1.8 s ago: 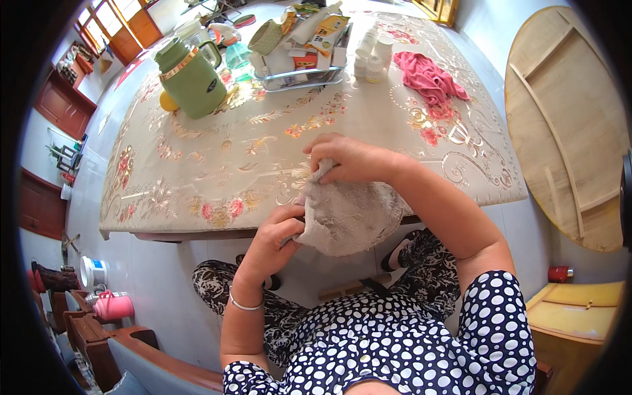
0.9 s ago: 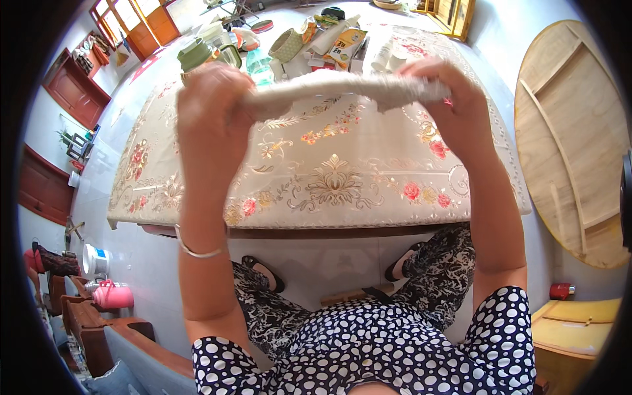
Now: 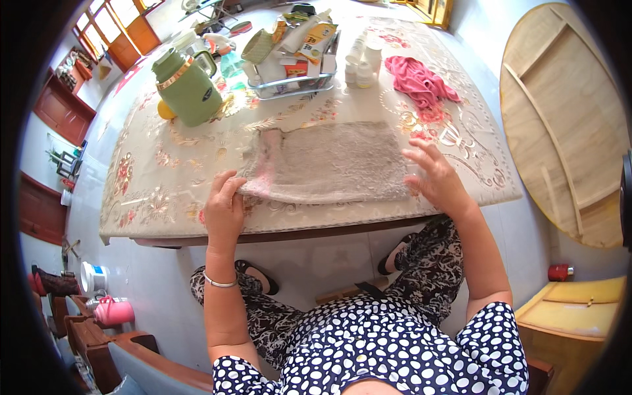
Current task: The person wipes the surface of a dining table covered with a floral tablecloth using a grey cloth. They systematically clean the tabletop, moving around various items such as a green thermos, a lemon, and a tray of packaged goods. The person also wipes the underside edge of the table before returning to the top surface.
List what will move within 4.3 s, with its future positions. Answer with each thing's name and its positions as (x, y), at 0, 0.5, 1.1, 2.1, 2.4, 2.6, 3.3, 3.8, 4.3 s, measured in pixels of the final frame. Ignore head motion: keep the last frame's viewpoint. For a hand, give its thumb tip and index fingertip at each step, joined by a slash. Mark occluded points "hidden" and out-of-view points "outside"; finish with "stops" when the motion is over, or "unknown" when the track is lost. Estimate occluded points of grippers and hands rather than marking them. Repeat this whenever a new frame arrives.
grey cloth: (328, 163) (312, 171) (322, 132) (338, 154) (261, 112) (282, 84) (351, 172) stops
left hand: (237, 191)/(243, 181) (194, 176)/(192, 166) (246, 188)/(243, 178) (266, 237)/(259, 227) (307, 203)/(261, 167) (283, 163)/(246, 132) (307, 231)/(306, 209) (288, 222)/(284, 207) (282, 175)/(278, 161)
right hand: (405, 182)/(404, 155) (437, 139)/(436, 134) (418, 149)/(418, 142) (257, 183)/(261, 176) (275, 39)/(263, 48) outside (440, 149)/(451, 139) (422, 139)/(426, 123) (409, 115)/(410, 111)

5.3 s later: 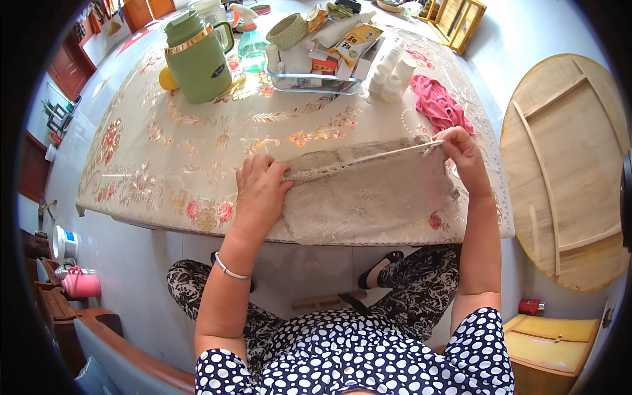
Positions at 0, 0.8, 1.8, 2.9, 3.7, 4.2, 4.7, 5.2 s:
grey cloth: (363, 193) (352, 185) (367, 177) (332, 190) (329, 192) (328, 190) (337, 194) (294, 190)
left hand: (287, 182)/(284, 171) (311, 198)/(314, 176) (303, 224)/(308, 209) (265, 217)/(265, 205) (291, 241)/(291, 218) (312, 241)/(315, 229) (260, 218)/(260, 209) (247, 218)/(246, 208)
right hand: (439, 145)/(440, 142) (390, 177)/(385, 153) (449, 204)/(448, 186) (399, 185)/(405, 177) (371, 218)/(366, 207) (374, 217)/(366, 204) (388, 188)/(400, 183) (300, 246)/(302, 225)

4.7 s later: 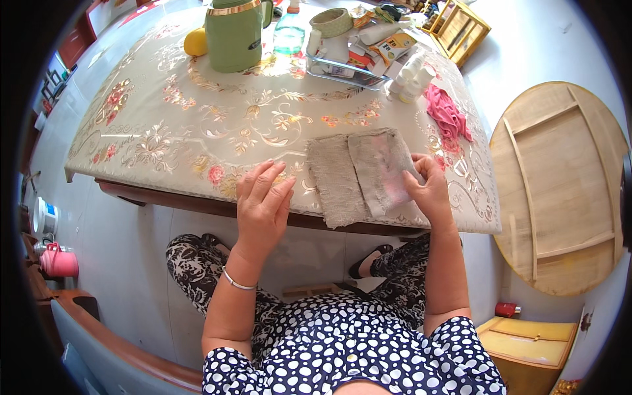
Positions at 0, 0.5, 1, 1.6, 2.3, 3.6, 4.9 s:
grey cloth: (357, 176) (328, 165) (319, 168) (288, 118) (358, 110) (219, 154) (387, 158)
left hand: (290, 190)/(292, 181) (275, 189)/(278, 178) (252, 178)/(253, 166) (199, 152)/(194, 142) (194, 151)/(191, 142) (192, 150)/(192, 138) (190, 148)/(189, 140)
right hand: (403, 175)/(414, 172) (327, 220)/(332, 199) (310, 203)/(308, 159) (282, 146)/(282, 114) (354, 123)/(351, 107) (234, 199)/(227, 174) (378, 190)/(383, 174)

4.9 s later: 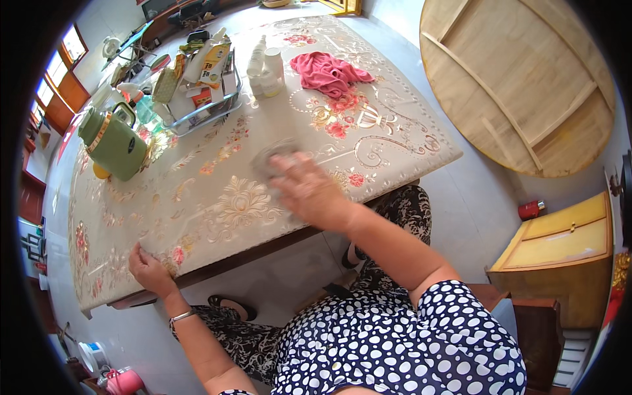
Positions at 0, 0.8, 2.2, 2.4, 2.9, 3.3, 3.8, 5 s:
grey cloth: (275, 165) (323, 88) (222, 140) (181, 179) (314, 90) (327, 64) (415, 93) (252, 132)
pink cloth: (329, 74) (325, 64) (322, 50) stops
right hand: (282, 200)/(277, 183) (327, 104)/(323, 94) (227, 166)/(217, 154) (202, 204)/(188, 196) (315, 108)/(311, 94) (321, 77)/(320, 68) (413, 103)/(413, 94) (253, 163)/(244, 153)

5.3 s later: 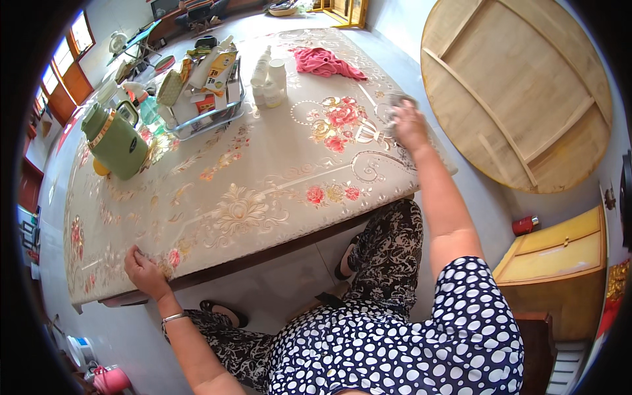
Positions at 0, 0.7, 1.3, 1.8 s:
grey cloth: (397, 109) (182, 222) (390, 160) (413, 135)
right hand: (396, 118)/(395, 111) (207, 257)/(186, 241) (393, 181)/(389, 168) (406, 152)/(406, 139)

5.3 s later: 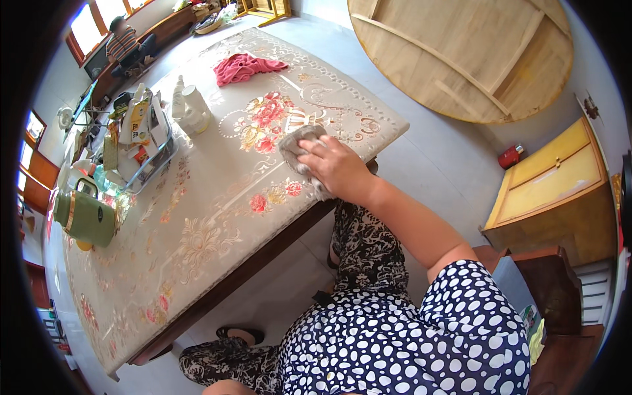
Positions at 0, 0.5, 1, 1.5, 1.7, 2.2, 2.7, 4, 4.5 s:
grey cloth: (301, 148) (271, 89) (270, 115) (272, 179) (246, 142) (231, 90) (235, 109) (137, 203) (126, 203)
right hand: (310, 173)/(302, 159) (272, 109)/(266, 97) (272, 139)/(267, 127) (293, 201)/(277, 189) (257, 164)/(247, 149) (227, 107)/(224, 96) (232, 130)/(232, 118) (145, 217)/(143, 211) (134, 223)/(129, 212)

